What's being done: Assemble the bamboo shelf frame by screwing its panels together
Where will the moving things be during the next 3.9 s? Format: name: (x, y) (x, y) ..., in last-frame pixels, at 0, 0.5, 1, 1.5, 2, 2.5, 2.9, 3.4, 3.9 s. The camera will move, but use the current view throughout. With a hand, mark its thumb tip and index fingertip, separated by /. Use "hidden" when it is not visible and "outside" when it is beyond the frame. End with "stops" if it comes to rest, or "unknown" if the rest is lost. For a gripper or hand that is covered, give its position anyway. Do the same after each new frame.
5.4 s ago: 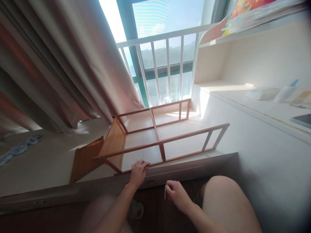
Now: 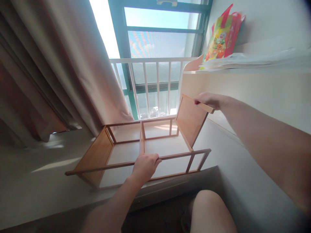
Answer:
bamboo shelf panel: (192, 120) (187, 122) (185, 128) (183, 133) (183, 140) (184, 141) (186, 143) (184, 143) (184, 142)
right hand: (191, 105)/(196, 105) (185, 106)/(189, 104) unknown

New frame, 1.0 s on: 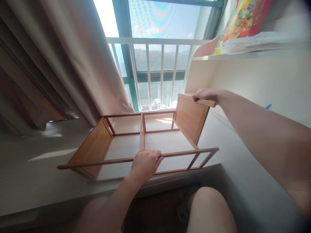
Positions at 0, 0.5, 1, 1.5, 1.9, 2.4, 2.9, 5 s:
bamboo shelf panel: (192, 123) (189, 128) (187, 136) (188, 136) (190, 139) (188, 139) (187, 138) (185, 135)

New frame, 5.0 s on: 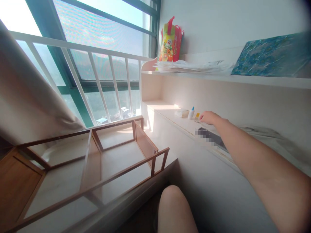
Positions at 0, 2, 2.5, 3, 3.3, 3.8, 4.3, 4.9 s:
bamboo shelf panel: (145, 142) (145, 142) (146, 148) (148, 149) (147, 149) stops
bamboo shelf frame: (93, 170) (93, 170) (99, 165) (99, 167) (99, 166) (99, 165) (96, 164) (96, 164)
right hand: (201, 122)/(200, 121) (171, 170)/(171, 166) (162, 163)/(162, 164) (163, 166)/(164, 167) (164, 166)/(164, 168) (163, 166)/(163, 167) (161, 183)/(161, 181) (156, 177)/(158, 180)

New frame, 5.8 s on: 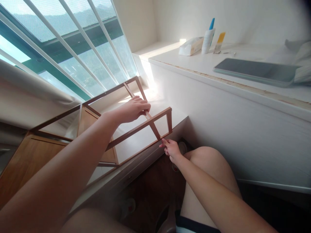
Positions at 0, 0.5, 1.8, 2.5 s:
bamboo shelf panel: (147, 115) (148, 114) (144, 112) (142, 108)
left hand: (147, 112)/(147, 115) (147, 109)/(147, 113) (141, 109)/(144, 114) (139, 110)/(145, 113)

